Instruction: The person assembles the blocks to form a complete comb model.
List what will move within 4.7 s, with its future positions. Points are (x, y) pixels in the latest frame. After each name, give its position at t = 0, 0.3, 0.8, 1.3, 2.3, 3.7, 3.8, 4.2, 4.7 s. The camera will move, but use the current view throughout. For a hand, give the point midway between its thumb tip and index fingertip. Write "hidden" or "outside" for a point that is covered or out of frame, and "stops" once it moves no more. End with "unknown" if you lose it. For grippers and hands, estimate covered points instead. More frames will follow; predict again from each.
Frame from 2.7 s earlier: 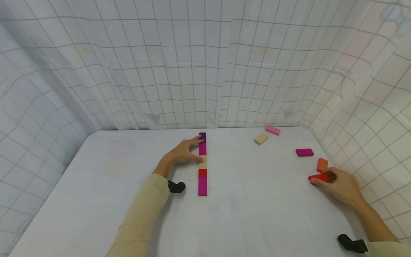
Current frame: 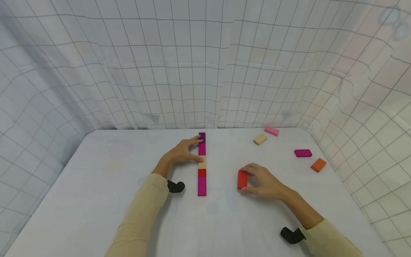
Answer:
red rectangular block: (242, 180) (232, 184) (214, 197) (206, 207) (204, 207) stops
right hand: (233, 181) (224, 185) (205, 199) (197, 208) (198, 211) (197, 210) (198, 209) (207, 198) (221, 171)

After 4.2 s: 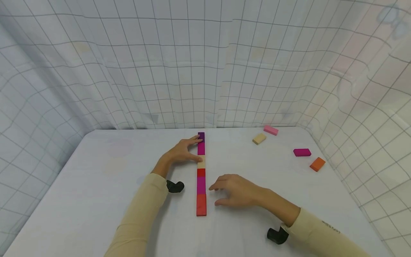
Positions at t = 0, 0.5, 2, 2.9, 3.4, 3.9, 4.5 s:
beige wooden block: (259, 139) (259, 139) (258, 141) (248, 137) (241, 134) (229, 133) (215, 132)
right hand: (206, 198) (220, 171) (254, 141) (243, 137) (236, 134) (223, 133) (210, 132)

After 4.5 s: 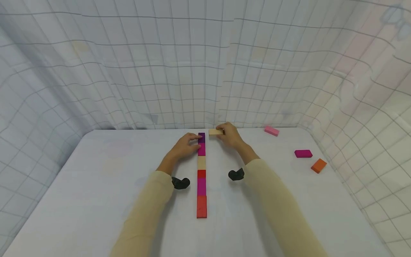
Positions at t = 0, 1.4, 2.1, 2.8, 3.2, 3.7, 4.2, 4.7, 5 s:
right hand: (210, 132) (207, 135) (214, 132) (234, 134) (251, 138) (276, 142) (297, 153) (305, 163) (303, 165)

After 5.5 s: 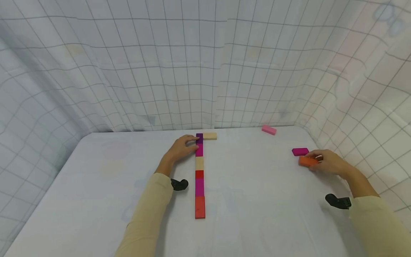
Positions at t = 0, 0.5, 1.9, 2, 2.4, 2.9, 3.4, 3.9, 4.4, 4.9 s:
orange rectangular block: (308, 162) (295, 153) (240, 143) (236, 142) (226, 144) (217, 144) (212, 145) stops
right hand: (300, 163) (287, 155) (234, 144) (230, 143) (220, 144) (211, 144) (205, 144) (204, 144) (204, 144) (211, 140)

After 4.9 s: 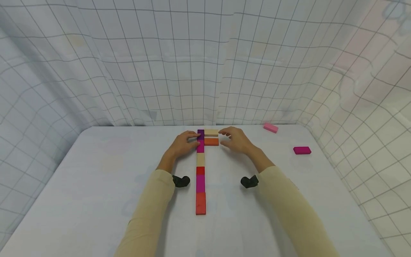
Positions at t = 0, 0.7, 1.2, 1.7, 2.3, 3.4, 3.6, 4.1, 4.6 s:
magenta rectangular block: (302, 150) (302, 150) (302, 150) (301, 150) (300, 150) (283, 143) (277, 142) (258, 145) (243, 148)
right hand: (213, 137) (235, 137) (258, 137) (278, 142) (289, 151) (272, 143) (266, 143) (248, 145) (234, 149)

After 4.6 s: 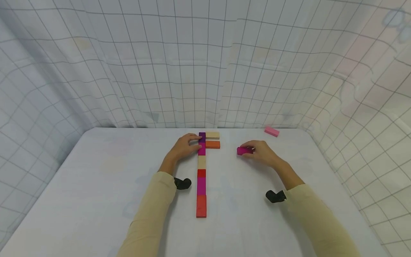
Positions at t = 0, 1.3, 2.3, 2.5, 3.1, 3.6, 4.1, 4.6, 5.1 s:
magenta rectangular block: (245, 151) (216, 155) stops
left hand: (194, 142) (194, 142) (193, 142) (194, 149) (195, 155) stops
right hand: (236, 152) (206, 156) (203, 156) (204, 156) (205, 156) (224, 143) (254, 130) (265, 131) (269, 133)

